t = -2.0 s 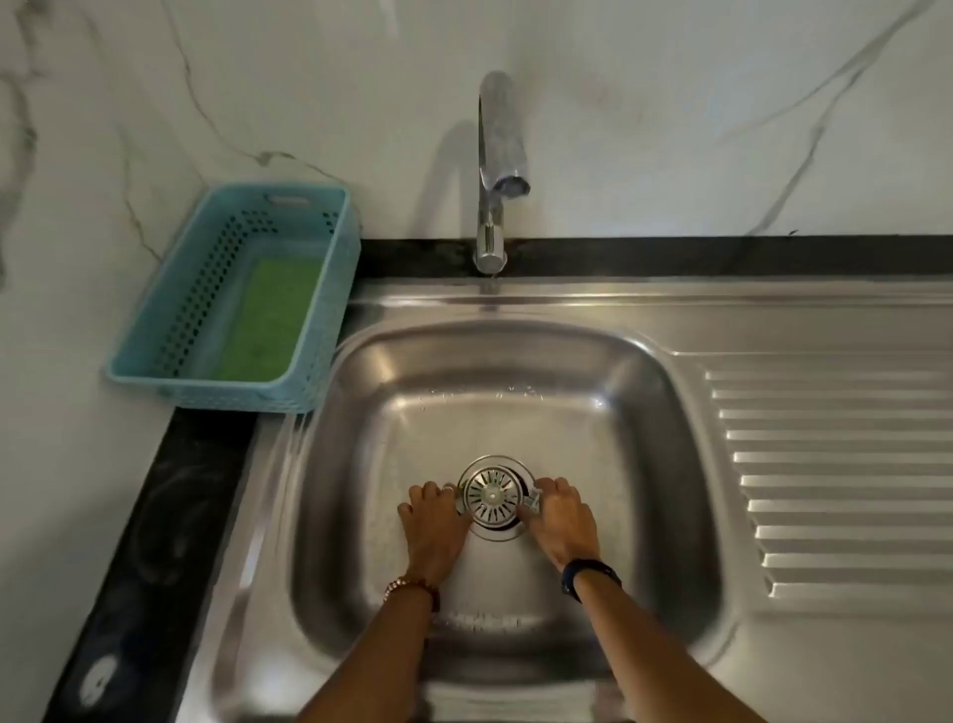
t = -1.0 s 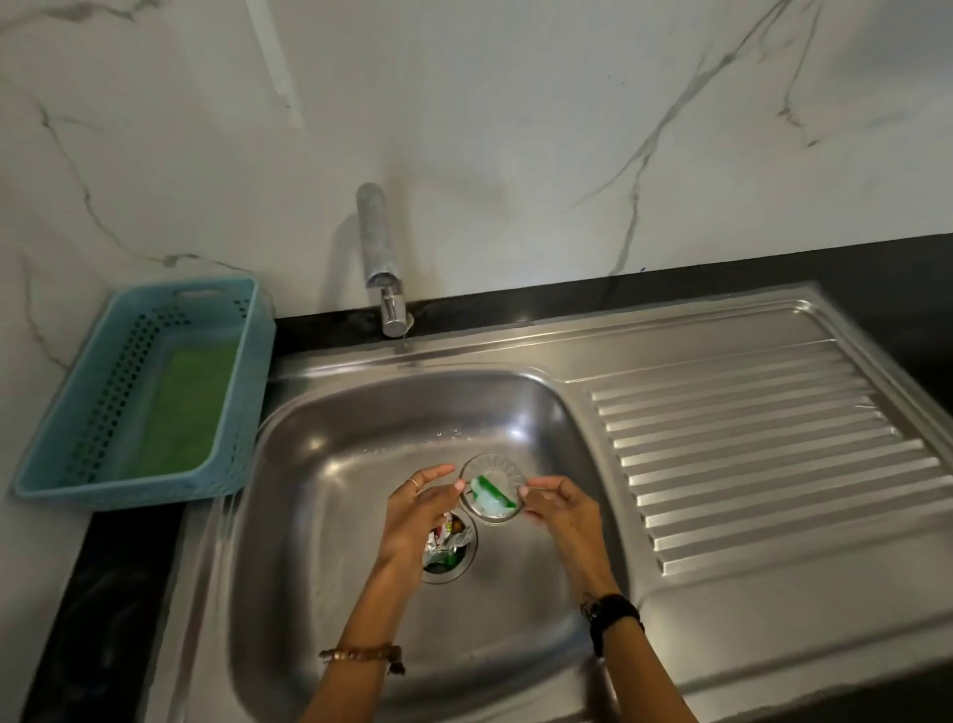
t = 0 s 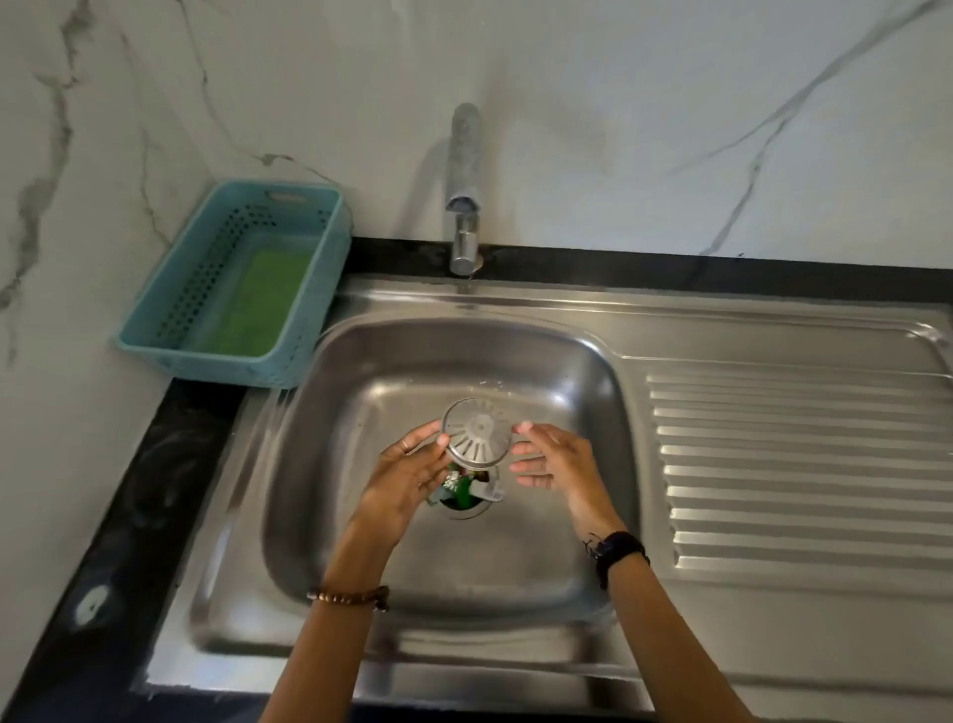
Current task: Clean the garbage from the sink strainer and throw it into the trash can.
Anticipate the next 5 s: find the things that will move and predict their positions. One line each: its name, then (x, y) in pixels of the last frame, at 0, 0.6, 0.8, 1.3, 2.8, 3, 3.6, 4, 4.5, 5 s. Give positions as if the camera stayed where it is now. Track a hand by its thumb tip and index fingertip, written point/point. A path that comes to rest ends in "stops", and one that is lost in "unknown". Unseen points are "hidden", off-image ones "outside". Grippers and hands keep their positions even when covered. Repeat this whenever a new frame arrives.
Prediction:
round metal sink strainer: (478, 432) (666, 384) stops
green and white wrapper scraps: (465, 489) (465, 489) (465, 489) (465, 489) (437, 497) (394, 602) outside outside outside outside
left hand: (445, 441)/(443, 426) (636, 379)/(624, 372) (640, 375)/(634, 367) (501, 433)/(505, 430) (389, 504)/(400, 507) (337, 647)/(354, 645) outside outside outside outside
right hand: (522, 428)/(512, 432) (699, 394)/(693, 391) (704, 384)/(701, 384) (569, 412)/(566, 414) (443, 502)/(438, 497) (391, 647)/(379, 620) outside outside outside outside

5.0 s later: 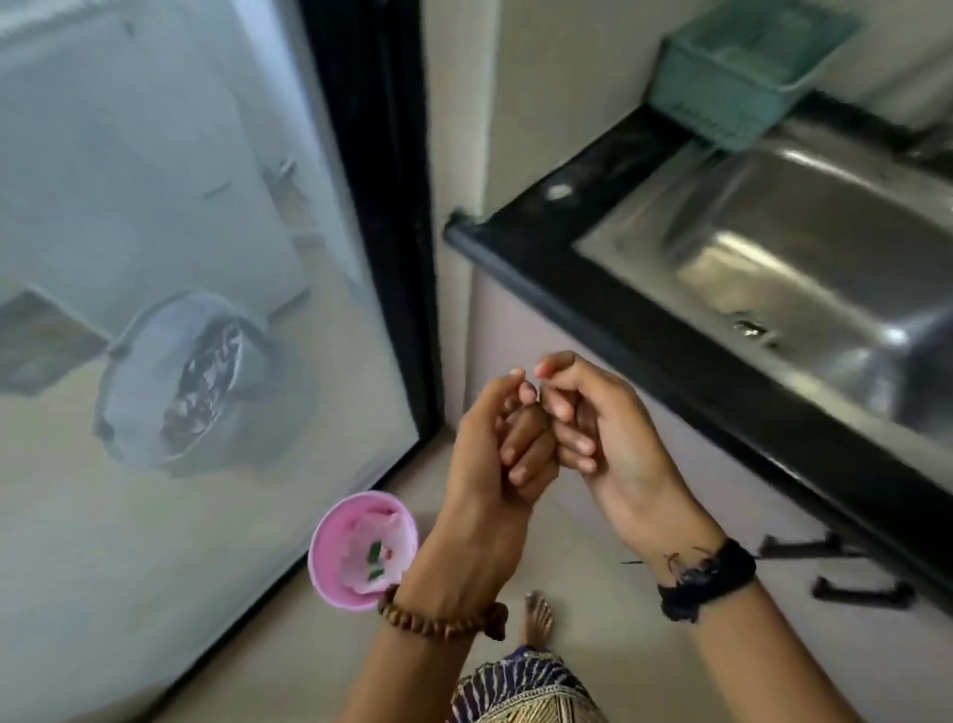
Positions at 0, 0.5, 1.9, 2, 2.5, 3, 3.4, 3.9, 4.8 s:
green, pink and silver wrapper scraps: hidden (827, 304) (819, 292) (828, 281) (398, 450) (354, 546) (365, 553) (365, 553) hidden
left hand: (525, 374)/(530, 416) (813, 281)/(816, 292) (790, 278)/(781, 286) (799, 275)/(789, 281) (367, 493)/(373, 506) (343, 567)/(342, 574) (350, 562)/(353, 564) (420, 396)/(412, 431) (769, 334)/(745, 327)
right hand: (548, 376)/(543, 380) (884, 292)/(865, 298) (861, 277)/(854, 275) (867, 267)/(862, 265) (425, 448)/(416, 438) (363, 532)/(358, 529) (370, 532)/(365, 538) (462, 390)/(474, 422) (795, 332)/(790, 350)

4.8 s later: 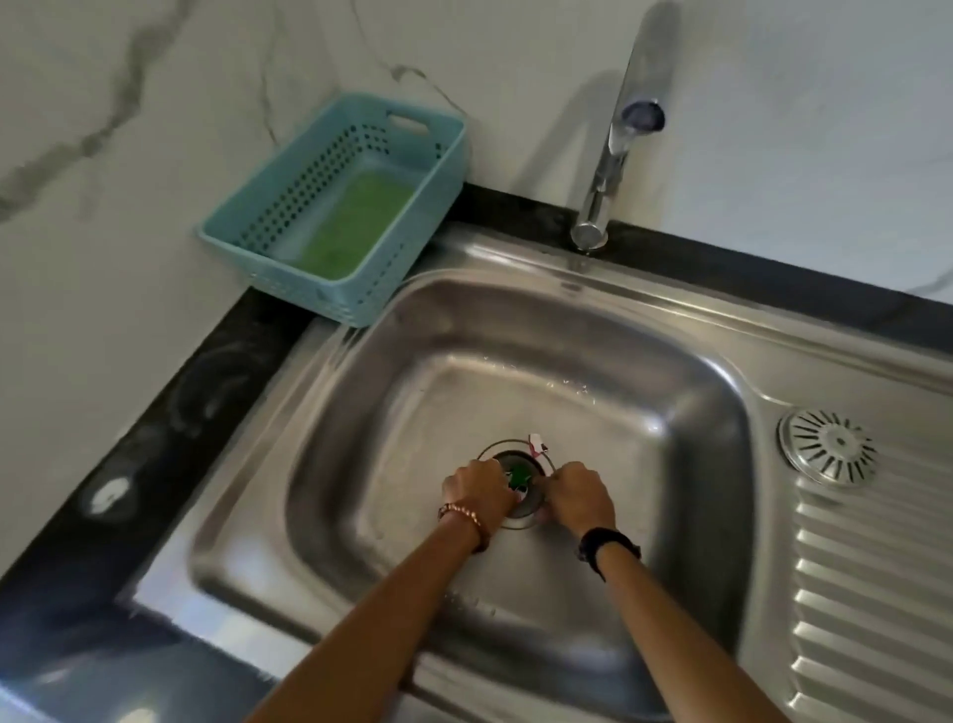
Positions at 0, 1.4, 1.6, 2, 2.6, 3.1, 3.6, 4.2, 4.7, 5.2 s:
red and green wrapper scraps: (521, 471) outside outside outside hidden hidden hidden hidden hidden hidden
pink, yellow and silver wrapper scraps: hidden hidden hidden hidden hidden hidden hidden (495, 478) outside outside
left hand: (514, 488)/(495, 477) outside outside outside outside (321, 543)/(330, 563) (502, 467)/(506, 460) (474, 464)/(472, 464) outside outside
right hand: (542, 475)/(546, 492) outside outside outside outside (386, 543)/(352, 568) (527, 441)/(534, 427) (490, 474)/(483, 475) outside outside

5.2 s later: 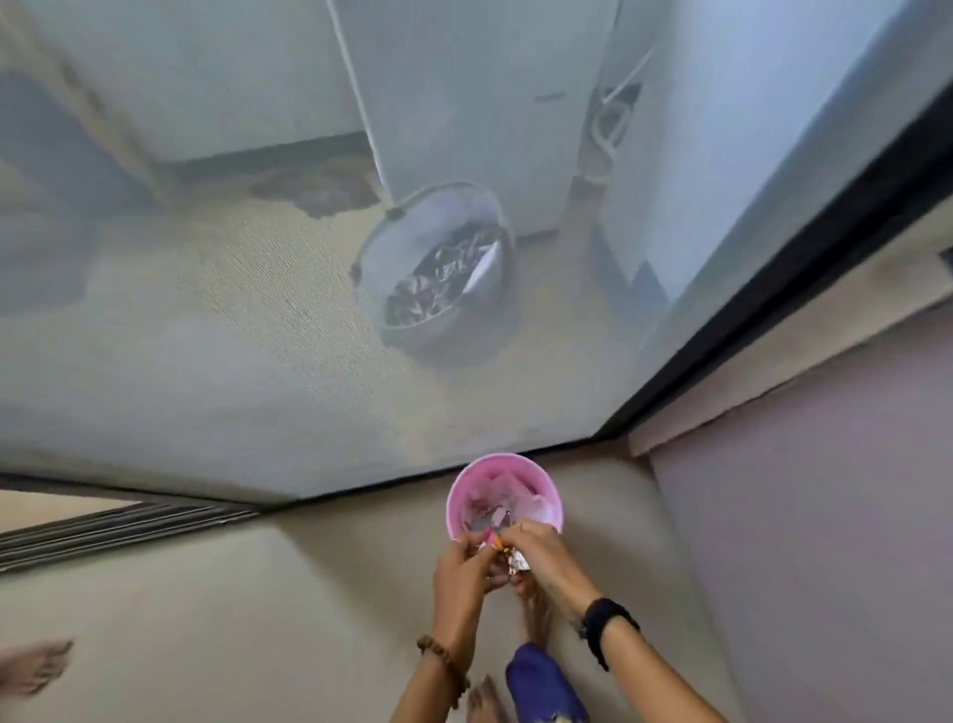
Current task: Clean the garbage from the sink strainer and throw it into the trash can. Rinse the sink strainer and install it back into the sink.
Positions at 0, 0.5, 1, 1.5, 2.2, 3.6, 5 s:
pink, yellow and silver wrapper scraps: (502, 550) (496, 515) (496, 515) hidden hidden hidden hidden
left hand: (496, 545)/(504, 547) (477, 522)/(485, 513) (835, 544)/(924, 602) unknown
right hand: (495, 541)/(494, 548) (516, 506)/(505, 507) (838, 517)/(847, 520) unknown

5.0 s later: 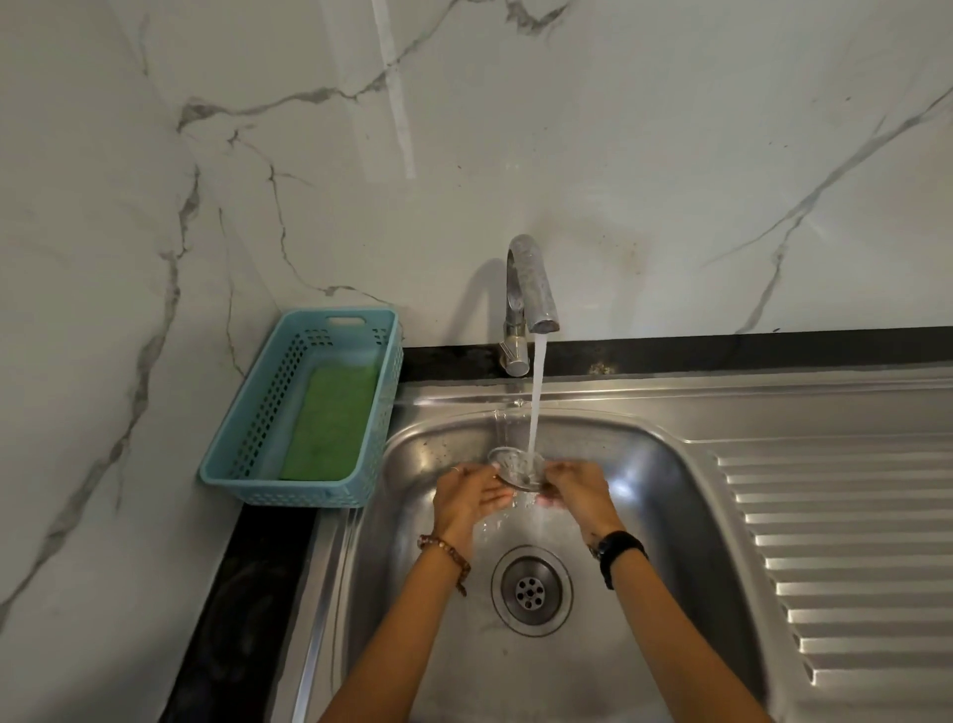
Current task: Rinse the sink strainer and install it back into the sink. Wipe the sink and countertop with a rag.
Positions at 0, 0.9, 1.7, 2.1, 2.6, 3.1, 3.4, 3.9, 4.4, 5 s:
round metal sink strainer: (520, 468) (530, 448) (531, 489) (522, 533) (529, 583) (529, 588) stops
green rag: (329, 420) (329, 420) (329, 420) (329, 420) (329, 420) (329, 420) (329, 420) (329, 420) (329, 420) (305, 401)
left hand: (499, 470)/(501, 472) (506, 466)/(509, 462) (505, 486)/(506, 475) (502, 528)/(505, 520) (501, 585)/(504, 579) (511, 588)/(507, 581) (511, 599)/(510, 579) (492, 568)/(492, 526) (302, 442)/(295, 417) (338, 430)/(267, 381)
right hand: (540, 471)/(532, 467) (542, 341)/(531, 335) (551, 478)/(553, 471) (548, 531)/(552, 528) (559, 570)/(555, 568) (554, 584)/(547, 573) (548, 584)/(538, 573) (506, 575)/(504, 552) (334, 397)/(327, 394) (291, 395)/(307, 358)

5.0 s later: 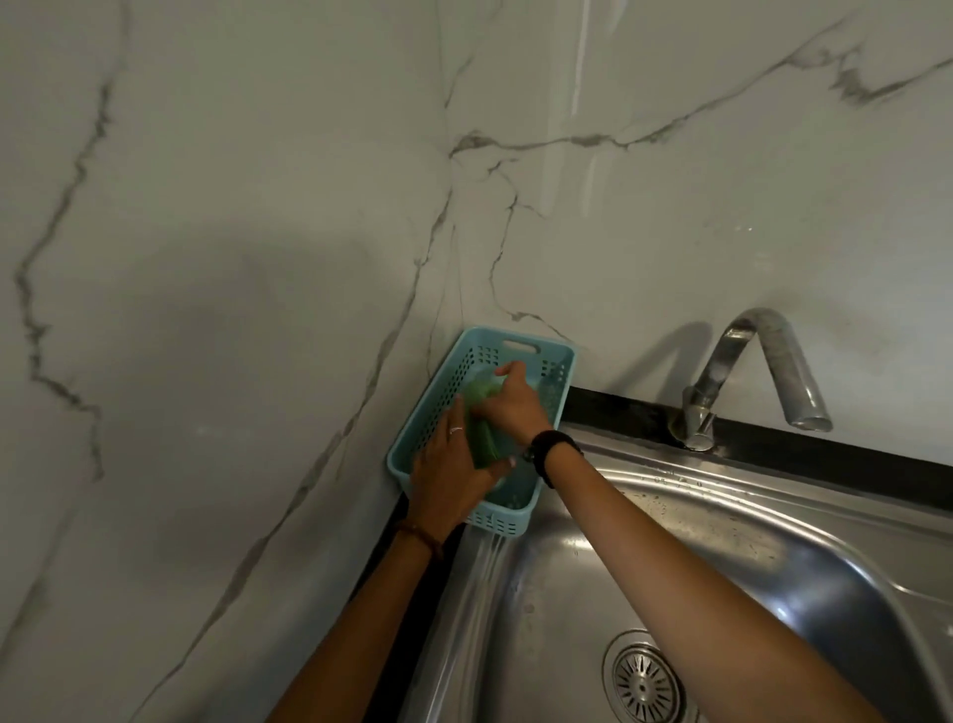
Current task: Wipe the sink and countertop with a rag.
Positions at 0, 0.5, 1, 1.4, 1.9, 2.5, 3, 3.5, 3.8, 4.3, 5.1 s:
green rag: (482, 417) (613, 455) (686, 546) (695, 569) (683, 530) (577, 491) (584, 461) (552, 523) (574, 477) (678, 489) (669, 482)
left hand: (511, 455)/(455, 390) (589, 435)/(622, 424) (605, 511)/(641, 510) (624, 562)/(646, 575) (563, 491)/(557, 439) (546, 439)/(530, 439) (547, 441)/(529, 441) (543, 446)/(524, 460) (543, 454)/(523, 463) (544, 468)/(528, 456) (593, 490)/(590, 424)
right hand: (474, 409)/(493, 377) (591, 401)/(628, 382) (756, 524)/(732, 504) (750, 556)/(714, 539) (682, 522)/(674, 511) (507, 491)/(502, 466) (520, 456)/(525, 415) (486, 538)/(476, 499) (513, 485)/(512, 446) (654, 496)/(661, 454) (626, 502)/(622, 451)

